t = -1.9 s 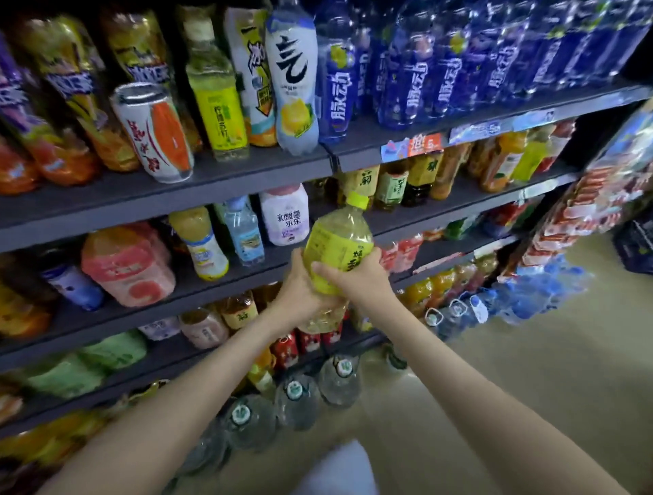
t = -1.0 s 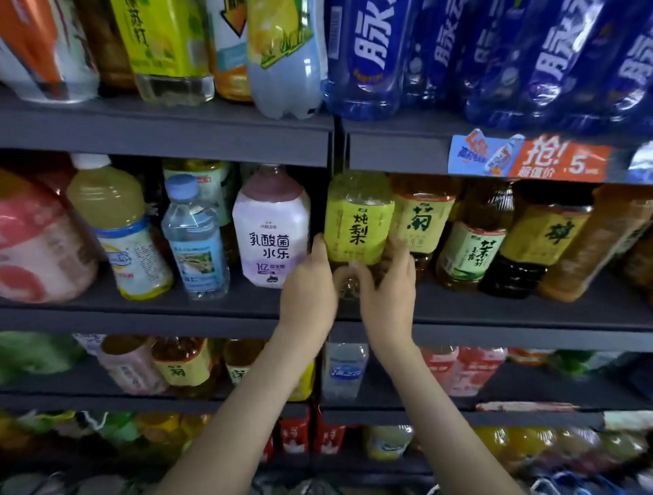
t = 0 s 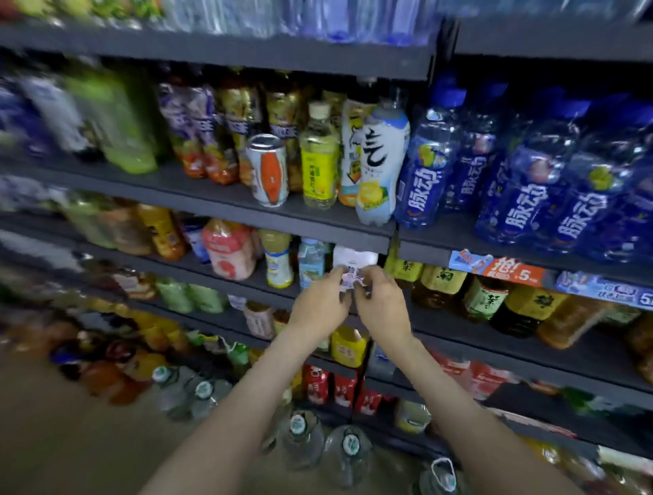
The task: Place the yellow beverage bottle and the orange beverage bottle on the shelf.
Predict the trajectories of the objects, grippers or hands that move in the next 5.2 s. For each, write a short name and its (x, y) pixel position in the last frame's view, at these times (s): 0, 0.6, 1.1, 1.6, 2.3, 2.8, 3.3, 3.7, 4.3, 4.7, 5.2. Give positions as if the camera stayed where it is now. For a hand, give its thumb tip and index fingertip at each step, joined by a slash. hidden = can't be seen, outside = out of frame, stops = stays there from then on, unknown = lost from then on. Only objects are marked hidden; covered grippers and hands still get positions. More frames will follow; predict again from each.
orange tea bottle with white cap: hidden outside outside outside outside outside outside (6, 144) (15, 113) (35, 105) (27, 104)
blue Mizone bottle: hidden (17, 109) (17, 109) (17, 109) (17, 109) (17, 109) (17, 109) (30, 107) outside outside outside
left hand: (347, 286)/(345, 262) outside outside outside outside outside outside (40, 121)/(27, 98) outside outside outside
right hand: (359, 285)/(359, 274) outside outside outside outside outside outside/(8, 153) outside/(23, 148) (4, 125)/(35, 116) (28, 121)/(53, 112) outside

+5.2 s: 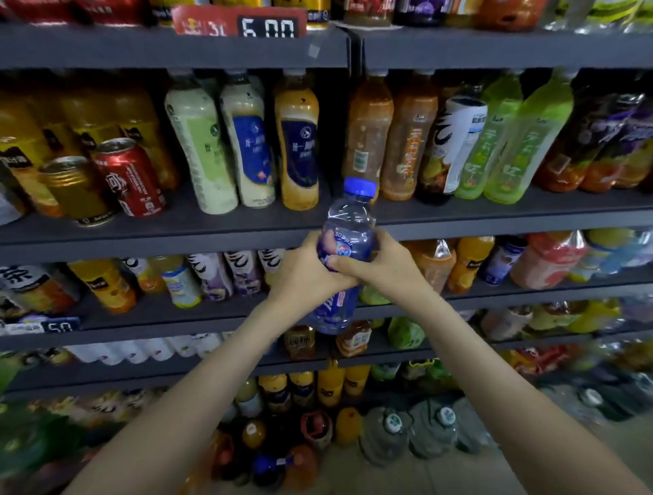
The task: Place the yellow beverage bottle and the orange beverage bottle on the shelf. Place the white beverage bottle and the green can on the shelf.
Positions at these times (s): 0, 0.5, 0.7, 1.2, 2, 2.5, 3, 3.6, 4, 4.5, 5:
blue Mizone bottle: (344, 257) (593, 292) outside outside outside outside outside hidden hidden hidden hidden
left hand: (367, 274)/(338, 244) (617, 341)/(567, 291) outside outside outside outside outside outside (516, 71)/(497, 22) (108, 6)/outside outside
right hand: (327, 260)/(351, 232) (590, 306)/(595, 277) outside outside outside outside outside outside (572, 25)/outside outside outside

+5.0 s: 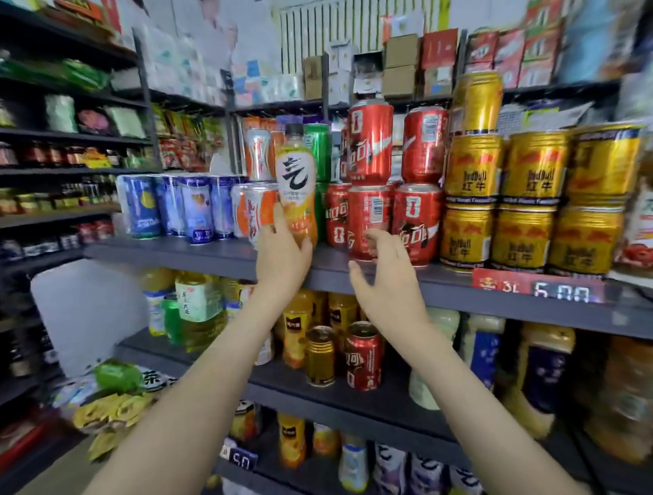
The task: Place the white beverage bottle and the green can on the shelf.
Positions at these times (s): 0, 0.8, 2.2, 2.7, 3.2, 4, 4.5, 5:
white and orange sparkling water bottle with black cap: (296, 189) (309, 180) (325, 489) (285, 490) (308, 494) outside (343, 478) outside
Minute Maid orange juice bottle: (292, 440) (292, 440) (292, 440) (292, 440) (292, 440) (289, 424) (273, 423) (286, 430)
left hand: (306, 236)/(275, 200) (319, 228)/(289, 213) outside/(309, 476) outside/(266, 483) (245, 484)/(256, 467) (303, 449)/(285, 416) (289, 438)/(278, 416) (340, 474)/(322, 444)
right hand: (351, 260)/(362, 228) (302, 217)/(319, 188) outside/(305, 488) outside/(281, 486) outside/(310, 490) outside (317, 485)/(339, 475) outside

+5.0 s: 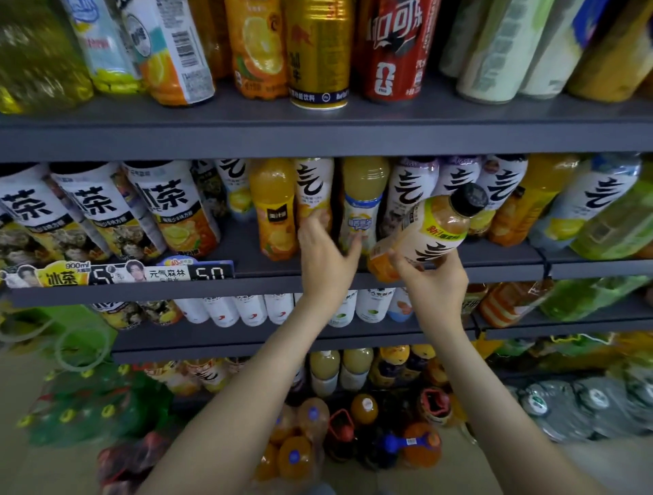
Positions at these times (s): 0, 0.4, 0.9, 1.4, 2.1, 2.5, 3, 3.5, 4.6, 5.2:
white and orange sparkling water bottle with black cap: (426, 234) (440, 243) (361, 204) (356, 212) stops
pale yellow bottle with blue label and white cap: (361, 204) (353, 202) (254, 230) (226, 250) outside outside outside outside outside outside
left hand: (359, 233)/(323, 213) (371, 232)/(342, 216) (294, 257)/(267, 240) (270, 296)/(246, 259) outside outside outside outside unknown
right hand: (392, 251)/(418, 234) (407, 259)/(429, 242) (343, 218)/(371, 207) (281, 248)/(292, 246) outside outside outside outside unknown

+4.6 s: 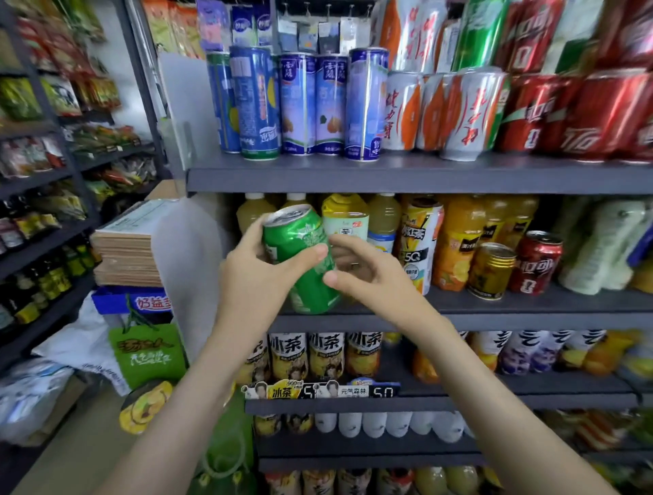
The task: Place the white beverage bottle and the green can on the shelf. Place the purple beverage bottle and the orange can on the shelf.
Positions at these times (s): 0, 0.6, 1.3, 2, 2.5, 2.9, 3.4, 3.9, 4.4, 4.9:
green soda can: (301, 259) (575, 144) (510, 117) (517, 115) stops
orange and white can: (472, 114) (472, 114) (463, 115) (507, 120) stops
left hand: (323, 248)/(299, 218) (589, 156)/(528, 137) (492, 131)/(441, 102) outside outside outside outside outside outside outside
right hand: (317, 276)/(320, 236) (618, 146)/(565, 133) (501, 109)/(512, 93) outside outside outside outside outside outside outside

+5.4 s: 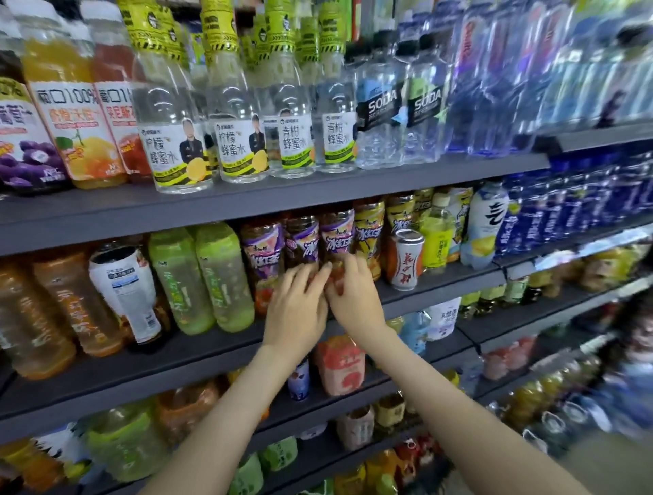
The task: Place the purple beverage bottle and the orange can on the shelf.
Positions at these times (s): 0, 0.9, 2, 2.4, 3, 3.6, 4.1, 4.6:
dark grape juice bottle with white cap: (617, 82) (617, 82) (639, 61) outside (584, 257) (102, 227) outside outside
left hand: (318, 294)/(325, 265) (620, 161)/(613, 132) (644, 86)/(630, 43) outside (648, 320)/outside (195, 335)/(100, 293) outside (18, 198)/(3, 158)
right hand: (331, 278)/(336, 257) (650, 162)/outside outside outside outside/(606, 253) (77, 280)/(70, 228) outside outside

